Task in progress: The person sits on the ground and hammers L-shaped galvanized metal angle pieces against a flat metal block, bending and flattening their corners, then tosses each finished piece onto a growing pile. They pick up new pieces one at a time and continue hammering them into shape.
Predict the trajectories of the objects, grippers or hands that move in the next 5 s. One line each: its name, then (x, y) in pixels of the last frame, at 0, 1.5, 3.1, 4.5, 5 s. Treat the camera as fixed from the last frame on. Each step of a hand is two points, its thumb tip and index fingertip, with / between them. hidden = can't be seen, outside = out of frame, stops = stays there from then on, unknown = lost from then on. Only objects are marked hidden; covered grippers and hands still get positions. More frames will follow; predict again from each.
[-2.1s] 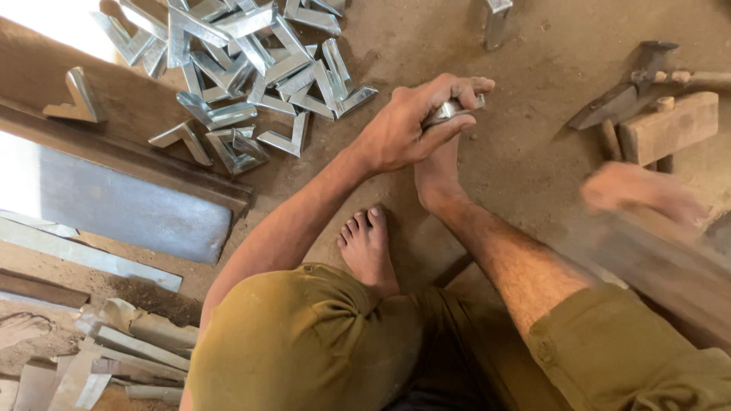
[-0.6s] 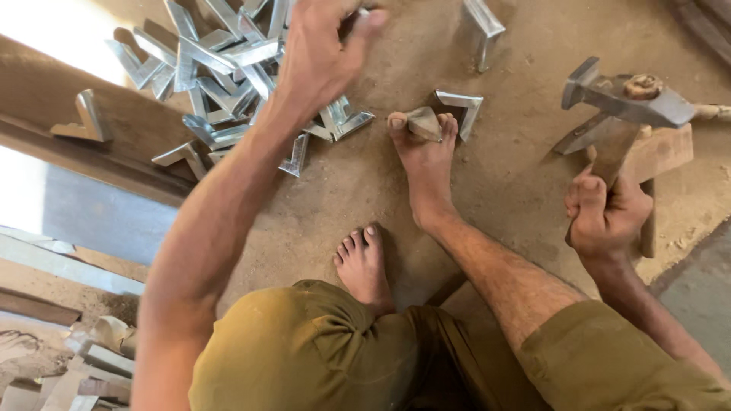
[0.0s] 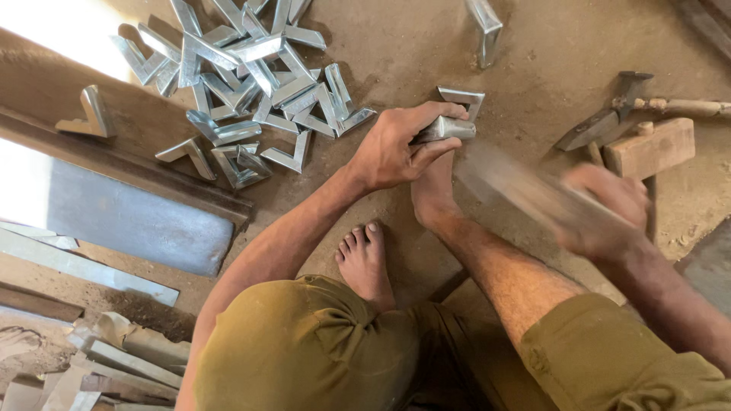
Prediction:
steel hammer with wooden handle: (531, 192) (682, 285) (600, 119) (493, 157) (592, 143)
L-shaped galvanized metal piece: (448, 129) (443, 128) (536, 70) stops
right hand: (416, 135)/(417, 122) (416, 135)/(421, 121) (494, 135)/(497, 145) (516, 173)/(538, 159) (566, 179)/(576, 182)

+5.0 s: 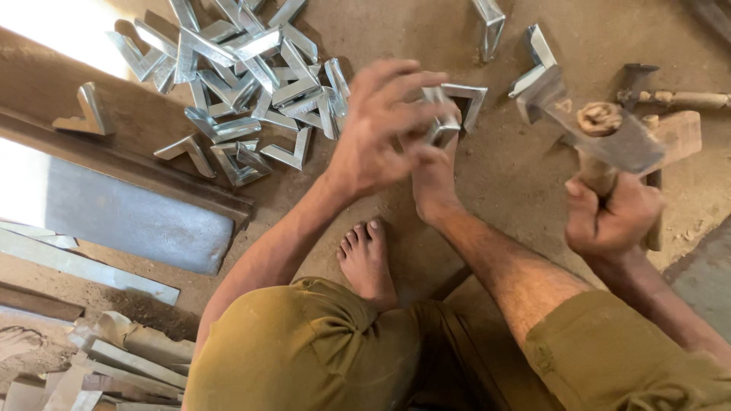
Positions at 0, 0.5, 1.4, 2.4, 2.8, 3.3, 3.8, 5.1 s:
steel hammer with wooden handle: (596, 137) (523, 125) (644, 112) (609, 123) (519, 173) (563, 244) (665, 126) (623, 120)
L-shaped galvanized metal piece: (437, 118) (448, 117) (497, 57) stops
L-shaped galvanized metal piece: hidden hidden hidden (451, 122) (452, 117) (449, 118) hidden (388, 70)
left hand: (445, 153)/(450, 106) (460, 141)/(467, 109) (304, 33)/outside (466, 147)/(467, 114) (454, 137)/(464, 94) (448, 138)/(460, 95) (473, 150)/(475, 122) (334, 4)/outside
right hand: (570, 174)/(580, 177) (525, 147)/(538, 148) (399, 113)/(404, 123) (416, 132)/(430, 107) (465, 134)/(478, 106) (534, 176)/(555, 164) (446, 117)/(443, 140) (411, 121)/(416, 132)

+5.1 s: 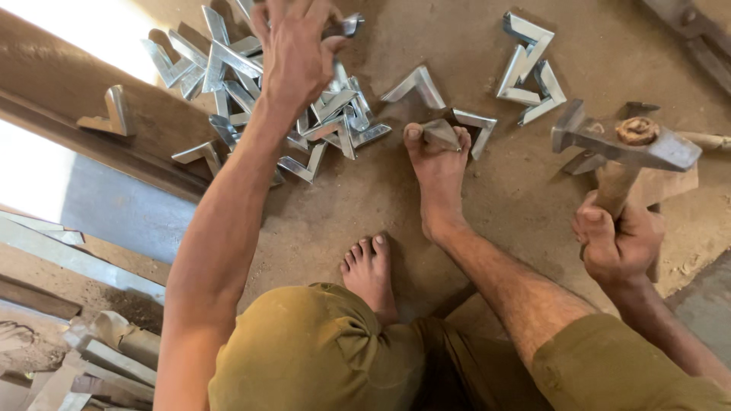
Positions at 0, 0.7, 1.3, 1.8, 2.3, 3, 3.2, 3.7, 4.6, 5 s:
steel hammer with wooden handle: (625, 154) (513, 183) (491, 181) (700, 293) (512, 161) (604, 138) (586, 143) (590, 142) (578, 160) (547, 150)
L-shaped galvanized metal piece: (417, 83) (417, 83) (417, 83) (417, 83) (417, 83) (419, 105) (443, 103) (451, 107) stops
L-shaped galvanized metal piece: (346, 25) (459, 142) (455, 137) (461, 146) (459, 138) (466, 53) stops
L-shaped galvanized metal piece: hidden hidden hidden hidden hidden hidden hidden (346, 89) (440, 153) (457, 142)
left hand: (357, 28)/(345, 7) (466, 161)/(469, 123) (457, 156)/(469, 118) (481, 161)/(479, 141) (466, 162)/(485, 121) (406, 134)/(419, 86) (451, 121)/(486, 54) (356, 118)/(363, 114) (423, 167)/(422, 139) (454, 173)/(459, 98)
right hand: (421, 142)/(425, 152) (429, 150)/(427, 140) (430, 149)/(437, 133) (427, 149)/(430, 136) (430, 148)/(444, 130) (411, 142)/(408, 136) (412, 139)/(409, 121) (408, 130)/(420, 139) (424, 143)/(437, 126) (427, 152)/(437, 126)

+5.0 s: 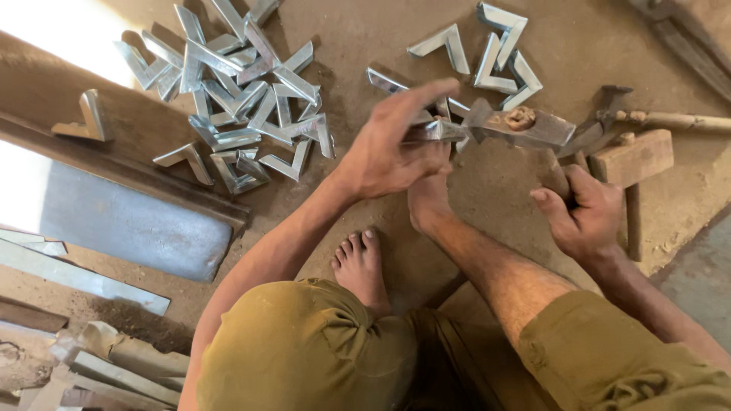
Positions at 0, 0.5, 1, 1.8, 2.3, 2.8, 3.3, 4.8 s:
steel hammer with wooden handle: (529, 137) (536, 160) (498, 139) (556, 230) (632, 96) (571, 121) (623, 155) (671, 274)
L-shaped galvanized metal piece: (440, 131) (441, 132) (433, 126) (442, 131) (487, 56) stops
L-shaped galvanized metal piece: (388, 82) (388, 82) (388, 82) (388, 82) (388, 82) (380, 84) (445, 131) (440, 131)
left hand: (439, 163)/(439, 88) (448, 149)/(452, 110) (436, 140)/(450, 96) (459, 148)/(464, 115) (409, 37)/(406, 16) (407, 104)/(388, 69) (458, 151)/(461, 86) (454, 143)/(452, 125)
right hand: (412, 145)/(420, 118) (412, 140)/(417, 125) (412, 138)/(427, 118) (411, 139)/(415, 128) (398, 132)/(398, 131) (405, 142)/(398, 115) (412, 141)/(412, 128) (410, 136)/(419, 123)

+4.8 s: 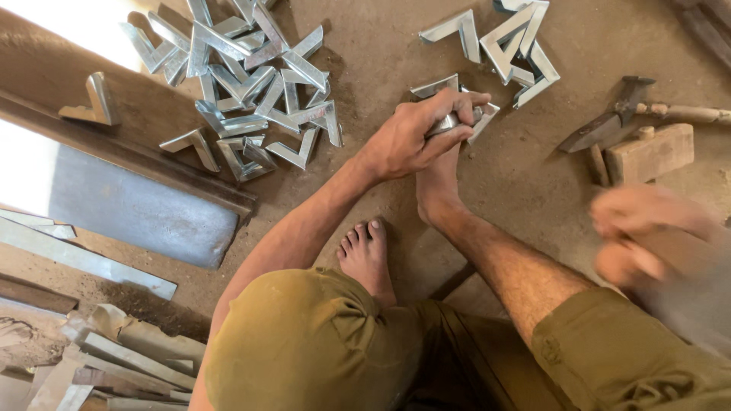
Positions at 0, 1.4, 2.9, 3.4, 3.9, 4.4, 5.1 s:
steel hammer with wooden handle: (685, 274) (605, 126) (570, 116) (525, 162) (571, 231) (642, 125) (567, 134)
L-shaped galvanized metal piece: hidden (318, 43) (435, 116) (448, 121) (453, 120) (503, 42) (503, 42)
left hand: (465, 134)/(463, 115) (320, 57)/(304, 36) (446, 128)/(454, 85) (461, 132)/(463, 109) (457, 134)/(476, 94) unknown
right hand: (420, 126)/(429, 112) (401, 113)/(411, 116) (412, 129)/(414, 113) (417, 125)/(430, 108) (421, 125)/(433, 104) (402, 114)/(406, 120) (398, 112)/(406, 128)

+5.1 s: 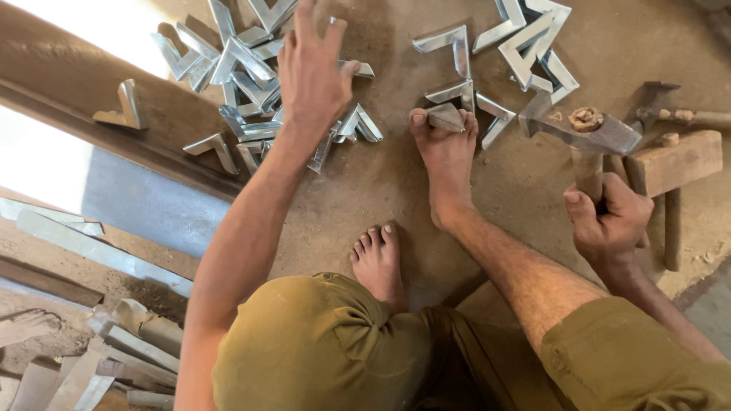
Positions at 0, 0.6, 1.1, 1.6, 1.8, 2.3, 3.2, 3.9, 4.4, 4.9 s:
steel hammer with wooden handle: (585, 140) (587, 139) (663, 162) (575, 151) (602, 218) (660, 144) (600, 225) (509, 146) (583, 151) (702, 246)
L-shaped galvanized metal piece: (356, 69) (378, 47) (479, 120) (483, 109) (487, 111) (463, 123) (461, 124) (449, 114) (439, 121) (459, 133)
left hand: (363, 63)/(342, 16) (384, 33)/(366, 23) (491, 136)/(477, 98) (473, 136)/(472, 96) (475, 141)/(474, 84) (479, 131)/(483, 111) (474, 138)/(483, 104) (464, 135)/(476, 97) (451, 144)/(453, 82) (470, 137)/(476, 125)
right hand: (412, 117)/(420, 133) (415, 116)/(423, 131) (437, 132)/(447, 114) (436, 132)/(444, 115) (449, 131)/(451, 115) (452, 140)/(457, 123) (446, 131)/(452, 114) (439, 137)/(447, 122) (423, 145)/(428, 119) (439, 139)/(441, 124)

